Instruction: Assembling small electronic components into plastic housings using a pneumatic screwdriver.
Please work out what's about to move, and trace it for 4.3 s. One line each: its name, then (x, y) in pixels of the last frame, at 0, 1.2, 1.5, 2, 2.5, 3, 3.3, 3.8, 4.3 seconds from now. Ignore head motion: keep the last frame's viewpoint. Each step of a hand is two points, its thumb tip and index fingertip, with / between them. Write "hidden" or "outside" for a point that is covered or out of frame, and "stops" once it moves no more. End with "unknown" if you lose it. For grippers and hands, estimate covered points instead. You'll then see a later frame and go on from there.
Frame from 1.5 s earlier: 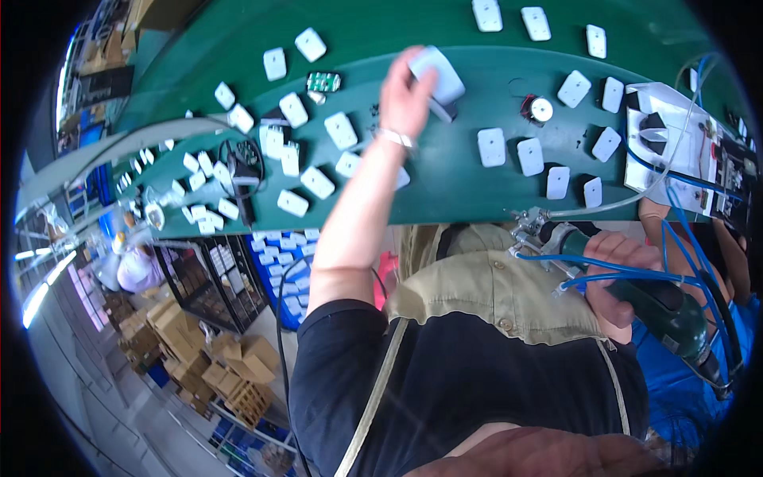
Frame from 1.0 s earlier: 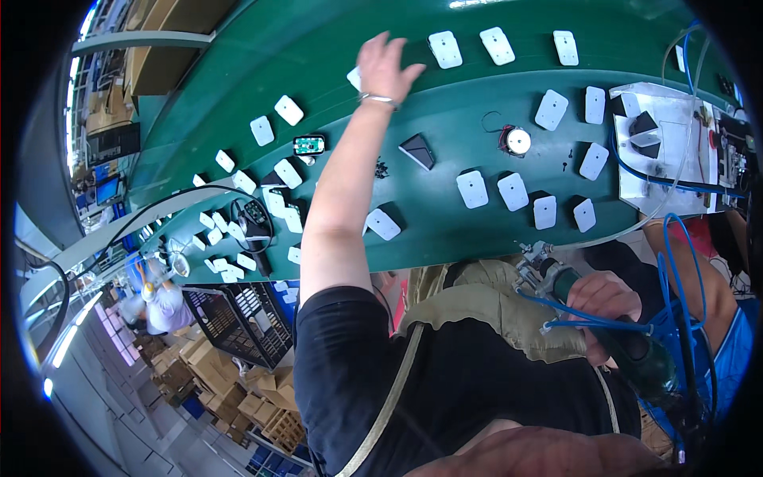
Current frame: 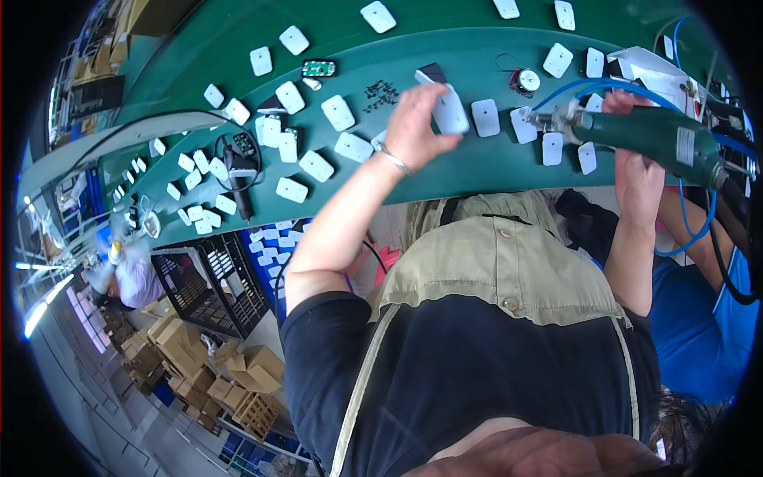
green pneumatic screwdriver: (638, 131) (670, 84) (670, 84) (670, 84) (670, 84) (684, 124) (631, 123) (593, 160) (596, 167)
white plastic housing: (447, 107) (527, 176) (538, 172) (529, 168) (525, 154) (498, 148) (474, 167) (486, 178) (493, 180)
left hand: (461, 134)/(454, 89) (516, 201)/(538, 150) (518, 198)/(554, 150) (531, 170)/(533, 135) (511, 159)/(513, 128) (498, 147)/(495, 126) (480, 163)/(474, 148) (492, 175)/(485, 159) (499, 178)/(494, 161)
right hand: (638, 135)/(637, 100) (550, 172)/(526, 155) (531, 184)/(535, 142) (534, 180)/(536, 136) (538, 181)/(543, 134) (676, 130)/(671, 86) (654, 143)/(636, 84) (656, 229)/(630, 147) (654, 241)/(636, 166)

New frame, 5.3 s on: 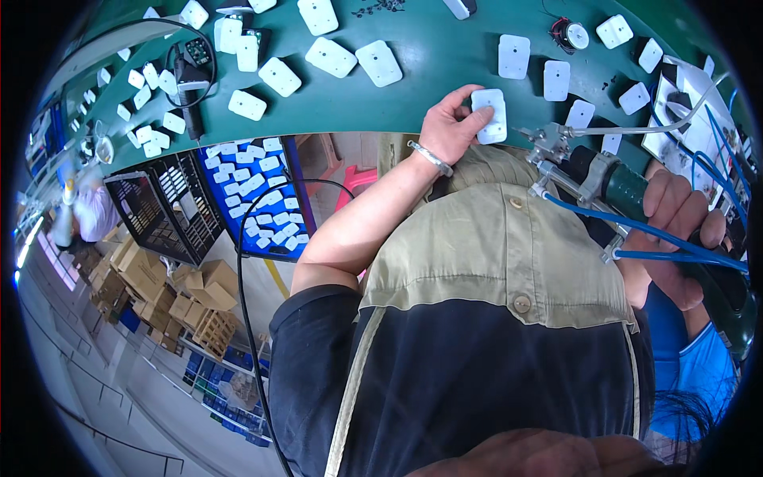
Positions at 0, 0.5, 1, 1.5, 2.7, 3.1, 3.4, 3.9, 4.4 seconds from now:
green pneumatic screwdriver: (656, 205) (653, 207) (671, 232) (663, 253) (667, 250) (668, 260) (655, 245) (655, 238) (642, 239)
white plastic housing: (489, 116) (500, 118) (458, 106) (467, 109) (471, 110) (491, 113) (502, 121) (503, 124) (504, 131)
left hand: (496, 113)/(490, 93) (507, 116)/(501, 94) (466, 104)/(458, 84) (476, 109)/(471, 87) (479, 110)/(474, 88) (497, 113)/(493, 92) (510, 118)/(505, 99) (511, 122)/(506, 101) (512, 130)/(506, 106)
right hand: (681, 333)/(710, 245) (680, 332)/(705, 253) (694, 312)/(705, 250) (681, 337)/(708, 270) (685, 326)/(716, 256) (682, 339)/(719, 272) (679, 345)/(717, 266) (675, 355)/(711, 269) (665, 345)/(681, 273)

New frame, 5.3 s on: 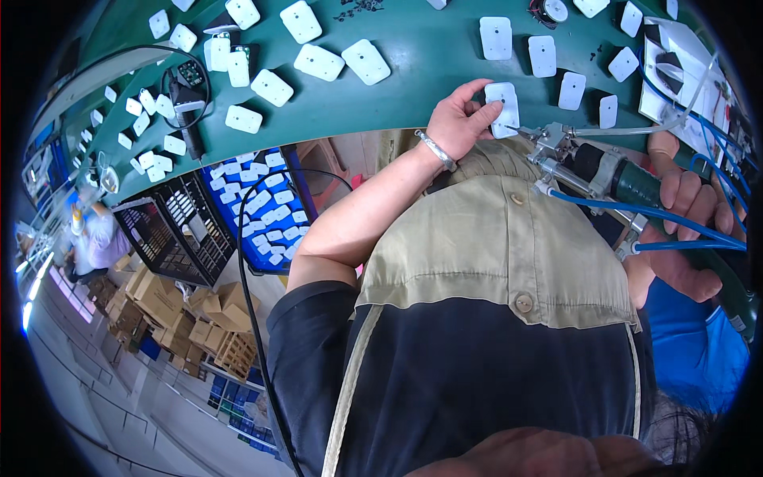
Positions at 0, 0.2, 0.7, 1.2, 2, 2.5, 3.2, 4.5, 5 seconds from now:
green pneumatic screwdriver: (668, 200) (668, 203) (672, 217) (685, 210) (689, 182) (682, 177) (671, 171) (676, 194) (669, 200)
white plastic housing: (502, 110) (507, 112) (483, 89) outside hidden hidden hidden hidden hidden
white plastic housing: hidden hidden hidden outside outside outside (489, 123) (492, 104) (505, 109)
left hand: (504, 107)/(499, 86) (508, 109)/(504, 89) (492, 91)/(486, 72) outside outside outside (501, 120)/(492, 101) (496, 103)/(489, 83) (508, 107)/(503, 85)
right hand: (708, 322)/(726, 222) (707, 324)/(722, 227) (699, 317)/(711, 234) (708, 257)/(703, 199) (707, 248)/(705, 183) (715, 270)/(722, 186) (717, 297)/(731, 184) (705, 304)/(725, 211) (700, 303)/(710, 225)

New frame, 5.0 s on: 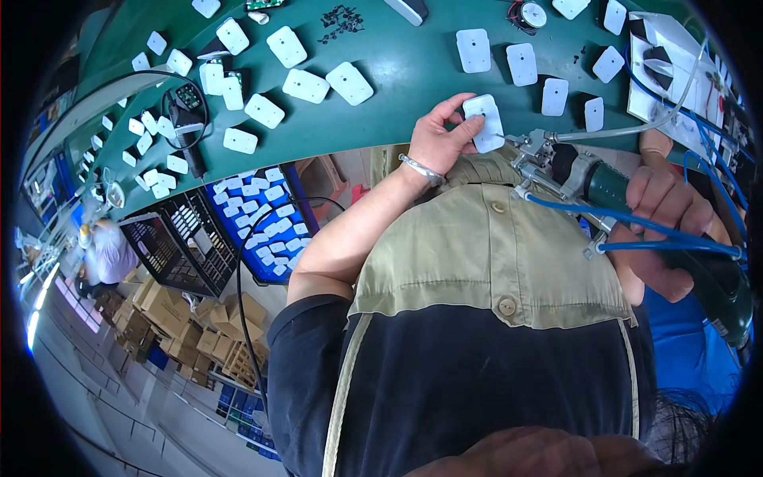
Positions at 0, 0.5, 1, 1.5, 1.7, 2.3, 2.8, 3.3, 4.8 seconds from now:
green pneumatic screwdriver: (644, 209) (652, 198) (638, 209) (630, 209) (626, 203) (681, 231) (677, 195) (689, 203) (634, 167)
white plastic housing: (484, 123) (455, 115) (488, 122) (486, 123) (482, 121) outside outside outside outside
white plastic housing: hidden hidden hidden hidden hidden hidden hidden outside (474, 128)
left hand: (487, 121)/(482, 99) (459, 116)/(451, 96) (492, 122)/(485, 99) (491, 123)/(482, 99) (484, 119)/(475, 96) outside outside outside (490, 126)/(482, 105)
right hand: (678, 314)/(689, 233) (691, 303)/(703, 213) (679, 323)/(705, 233) (670, 322)/(684, 241) (672, 315)/(688, 226) (686, 282)/(690, 216) (688, 262)/(690, 199) (671, 249)/(694, 190) (698, 296)/(707, 176)

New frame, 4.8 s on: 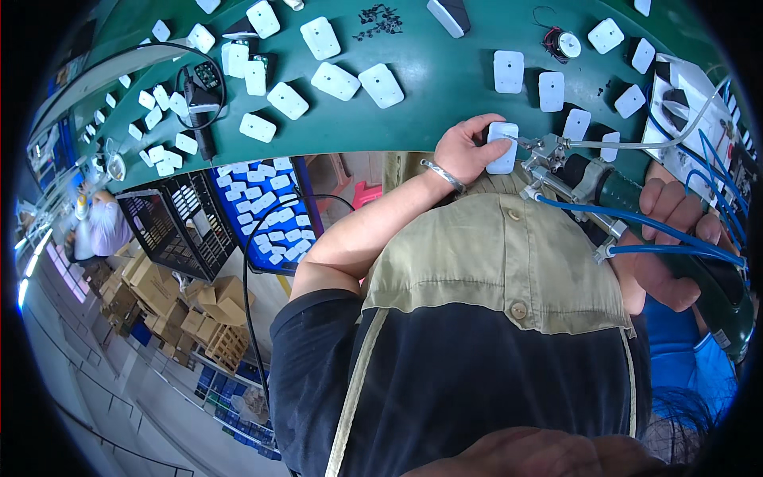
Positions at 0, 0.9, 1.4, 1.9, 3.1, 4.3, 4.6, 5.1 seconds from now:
green pneumatic screwdriver: (650, 215) (653, 234) (653, 237) (646, 235) (645, 243) (687, 276) stops
white plastic housing: (502, 148) (494, 132) (509, 137) (504, 136) (516, 139) outside outside outside
left hand: (514, 146)/(508, 124) (500, 131)/(494, 109) (515, 134)/(510, 112) (508, 136)/(502, 111) (518, 140)/(513, 115) outside outside outside
right hand: (687, 331)/(710, 233) (673, 340)/(706, 249) (676, 339)/(704, 256) (670, 332)/(684, 258) (664, 345)/(682, 272) (669, 313)/(686, 268) (663, 306)/(691, 269) (667, 305)/(688, 267)

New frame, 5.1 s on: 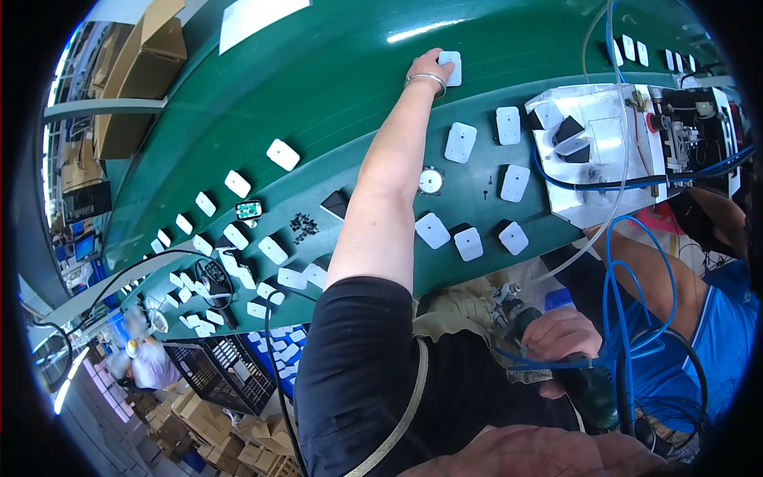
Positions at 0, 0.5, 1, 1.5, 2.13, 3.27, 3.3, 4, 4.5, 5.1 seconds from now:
green pneumatic screwdriver: (566, 355) (540, 360) (454, 352) (442, 357) (443, 358) (470, 370) (469, 370) (467, 370) (466, 371) (488, 390)
white plastic housing: (449, 68) (420, 180) (385, 308) (403, 306) (403, 308) (401, 306) (401, 306) (404, 301) (410, 303) (380, 293)
left hand: (460, 67)/(444, 51) (412, 97)/(405, 78) (399, 298)/(393, 280) (414, 299)/(410, 281) (416, 300)/(411, 282) (411, 296)/(408, 278) (411, 297)/(408, 278) (411, 291)/(409, 274) (418, 294)/(416, 276) (393, 274)/(391, 260)
right hand: (541, 394)/(551, 357) (535, 403)/(548, 356) (510, 412)/(480, 345) (491, 420)/(462, 362) (476, 412)/(464, 363) (506, 435)/(496, 383) (505, 433)/(498, 382) (519, 434)/(491, 380) (502, 442)/(497, 389) (507, 438)/(509, 384)

